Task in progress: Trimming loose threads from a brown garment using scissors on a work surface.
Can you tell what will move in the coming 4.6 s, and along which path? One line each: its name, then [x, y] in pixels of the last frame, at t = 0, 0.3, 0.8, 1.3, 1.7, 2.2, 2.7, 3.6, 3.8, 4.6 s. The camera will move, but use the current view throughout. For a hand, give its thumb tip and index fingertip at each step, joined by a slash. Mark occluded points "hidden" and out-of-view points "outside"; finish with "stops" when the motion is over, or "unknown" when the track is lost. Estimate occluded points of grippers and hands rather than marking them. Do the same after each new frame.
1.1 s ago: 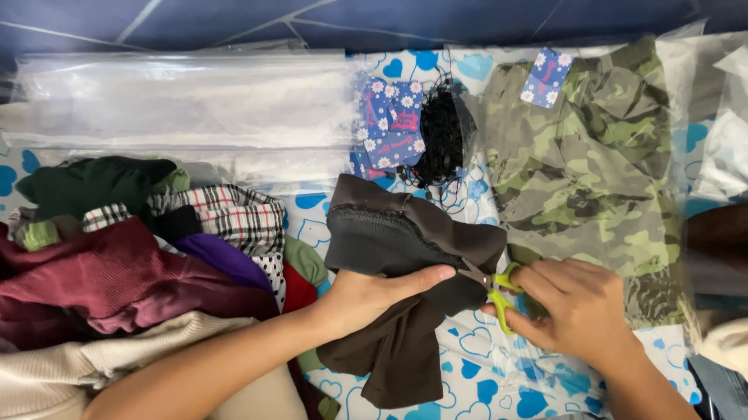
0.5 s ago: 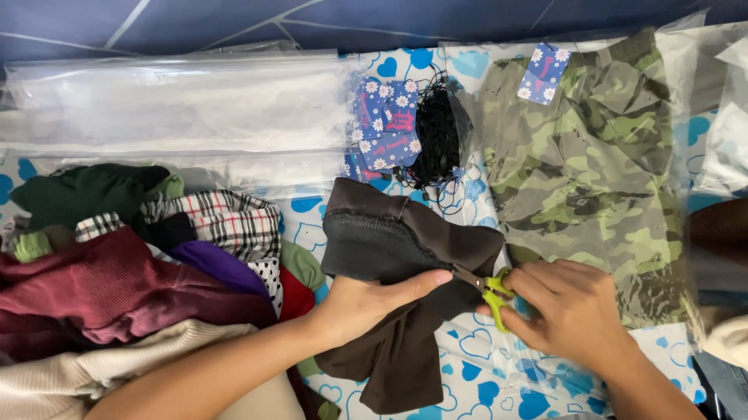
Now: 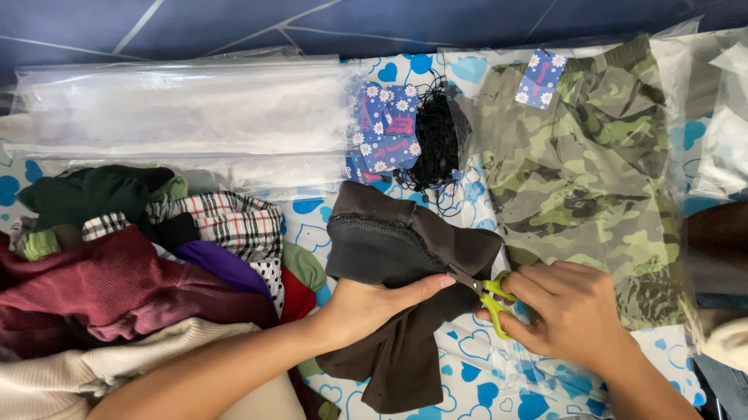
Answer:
left hand: [445, 281]/[449, 252] [448, 286]/[449, 250] [439, 281]/[419, 299] [442, 281]/[448, 271] [454, 302]/[461, 264] [435, 266]/[433, 235] [437, 271]/[440, 243] [442, 275]/[446, 258] [444, 274]/[449, 253] [435, 250]/[438, 248]

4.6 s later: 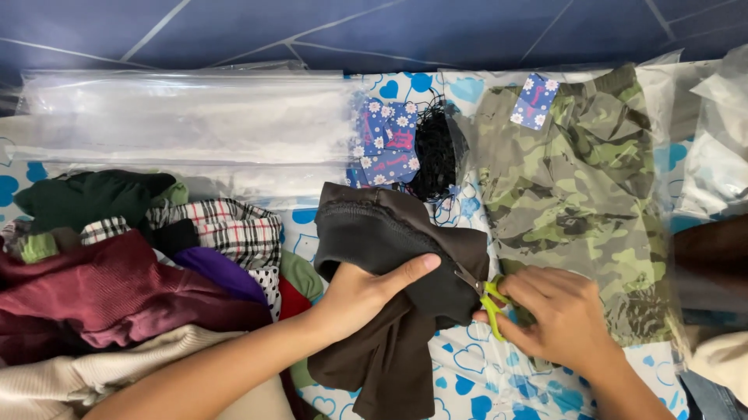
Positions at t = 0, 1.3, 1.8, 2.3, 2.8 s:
brown garment with dark waistband: [394, 287] [394, 289] [394, 292] [402, 286] [428, 323]
scissors with lime green handles: [486, 293] [475, 292] [473, 293] [515, 284] [509, 271]
left hand: [431, 261]/[433, 260] [443, 282]/[441, 277] [447, 290]/[447, 277] [471, 313]/[477, 273] [465, 336]/[469, 322]
right hand: [476, 314]/[506, 302] [469, 309]/[499, 306] [470, 305]/[497, 310] [493, 296]/[504, 303] [498, 274]/[495, 277]

